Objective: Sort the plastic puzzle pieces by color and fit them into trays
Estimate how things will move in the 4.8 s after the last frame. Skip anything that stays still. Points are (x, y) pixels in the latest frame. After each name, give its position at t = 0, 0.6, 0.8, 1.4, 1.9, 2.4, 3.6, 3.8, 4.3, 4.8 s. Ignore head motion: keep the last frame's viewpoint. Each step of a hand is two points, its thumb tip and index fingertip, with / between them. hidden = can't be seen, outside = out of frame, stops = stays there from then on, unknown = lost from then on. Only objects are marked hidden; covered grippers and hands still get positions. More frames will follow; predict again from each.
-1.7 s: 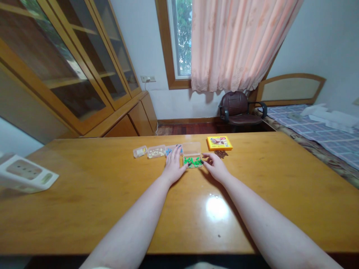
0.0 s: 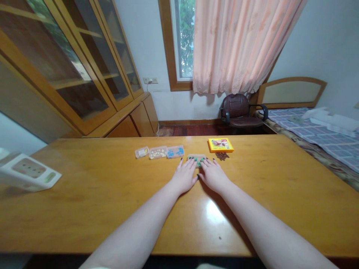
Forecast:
clear box of green pieces: (196, 161) (197, 152) (196, 151) (190, 148) stops
yellow hinged plastic case: (220, 145) (220, 145) (220, 145) (220, 145) (224, 146) (225, 152) (217, 160) (211, 164) (202, 170) (205, 168)
pile of brown puzzle pieces: (222, 156) (222, 156) (222, 156) (222, 156) (222, 156) (221, 162) (212, 172) (208, 176) (206, 183) (207, 183)
left hand: (198, 177)/(199, 163) (172, 161)/(165, 151) (174, 160)/(168, 150) (172, 155)/(162, 147) (172, 156)/(164, 147) (171, 157)/(163, 148) (170, 157)/(163, 148) (170, 157)/(164, 148) (181, 160)/(181, 151) (196, 180)/(201, 163)
right hand: (200, 174)/(199, 163) (194, 168)/(198, 154) (192, 166)/(196, 152) (195, 158)/(197, 146) (225, 151)/(221, 146) (226, 151)/(222, 147) (216, 163)/(214, 156) (211, 167)/(207, 160) (206, 169)/(199, 165) (213, 160)/(211, 149)

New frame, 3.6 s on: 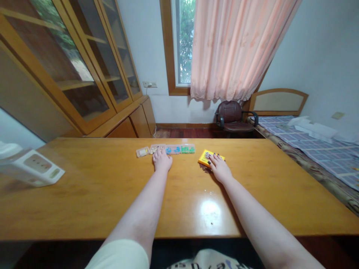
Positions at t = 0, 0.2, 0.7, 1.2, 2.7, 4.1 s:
yellow hinged plastic case: (211, 159) (205, 163) (198, 167) (199, 166) (197, 164) (196, 163)
pile of brown puzzle pieces: (206, 170) (202, 173) (200, 180) stops
left hand: (169, 157)/(163, 148) (169, 156)/(163, 148) (179, 159)/(179, 151) (192, 177)/(197, 162) (187, 156)/(186, 153) (185, 160)/(185, 151)
right hand: (210, 162)/(208, 156) (205, 166)/(202, 159) (201, 167)/(195, 163) (208, 159)/(206, 150) unknown

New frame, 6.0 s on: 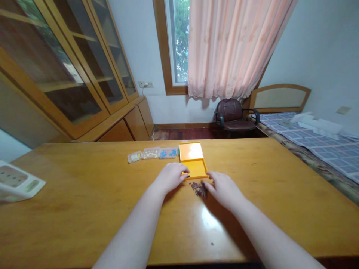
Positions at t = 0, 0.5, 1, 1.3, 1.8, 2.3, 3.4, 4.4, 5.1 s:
left hand: (187, 176)/(189, 173) (189, 184)/(189, 183) (190, 182)/(188, 183) (190, 183)/(189, 183) (186, 173)/(187, 172) (191, 183)/(192, 183) (186, 171)/(188, 169) (192, 182)/(191, 183) (190, 182)/(191, 183)
right hand: (203, 184)/(203, 176) (207, 182)/(202, 181) (207, 182)/(203, 183) (208, 174)/(204, 171) (206, 184)/(200, 183) (205, 182)/(204, 184) (206, 181)/(204, 182) (209, 182)/(207, 182) (206, 174)/(204, 170)

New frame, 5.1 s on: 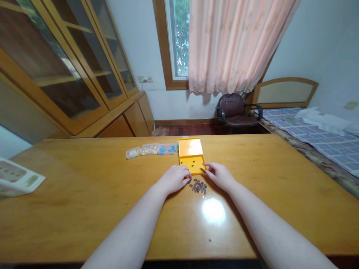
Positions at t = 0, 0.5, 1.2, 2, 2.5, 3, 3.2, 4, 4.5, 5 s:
left hand: (189, 179)/(190, 179) (189, 180)/(189, 180) (190, 177)/(191, 176) (189, 185)/(190, 185) (189, 181)/(189, 182) (190, 185)/(191, 184) (191, 184)/(190, 184) (196, 183)/(198, 183) (195, 182)/(195, 182) (193, 177)/(194, 176)
right hand: (206, 170)/(203, 167) (201, 184)/(194, 181) (203, 182)/(197, 182) (207, 171)/(203, 168) (204, 179)/(201, 180) (205, 181)/(200, 180) (206, 179)/(201, 179) (203, 182)/(204, 185) (203, 182)/(202, 184) (206, 172)/(204, 172)

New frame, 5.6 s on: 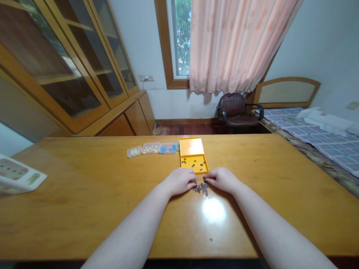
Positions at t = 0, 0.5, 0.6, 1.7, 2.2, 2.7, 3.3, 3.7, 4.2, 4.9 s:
right hand: (207, 180)/(204, 180) (206, 173)/(204, 173) (207, 170)/(204, 169) (207, 174)/(205, 175) (205, 185)/(200, 182) (206, 183)/(203, 184) (208, 184)/(201, 185) (208, 181)/(203, 181) (210, 169)/(207, 167) (209, 183)/(204, 184)

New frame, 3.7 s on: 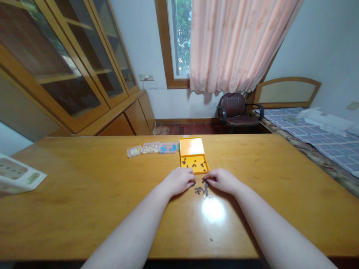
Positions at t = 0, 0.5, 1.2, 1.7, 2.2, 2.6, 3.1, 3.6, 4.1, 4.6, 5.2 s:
left hand: (194, 183)/(195, 184) (191, 183)/(192, 183) (192, 182)/(191, 183) (188, 183)/(189, 183) (189, 181)/(189, 182) (186, 171)/(187, 171) (182, 180)/(180, 179) (182, 176)/(179, 177) (179, 180)/(178, 181) (184, 168)/(185, 167) (197, 195)/(198, 192)
right hand: (208, 181)/(203, 181) (210, 169)/(207, 167) (209, 183)/(204, 184) (209, 175)/(206, 174) (209, 180)/(207, 183) (208, 170)/(205, 169) (207, 174)/(204, 175) (209, 184)/(203, 184) (203, 186)/(200, 188) (206, 175)/(204, 176) (205, 192)/(202, 191)

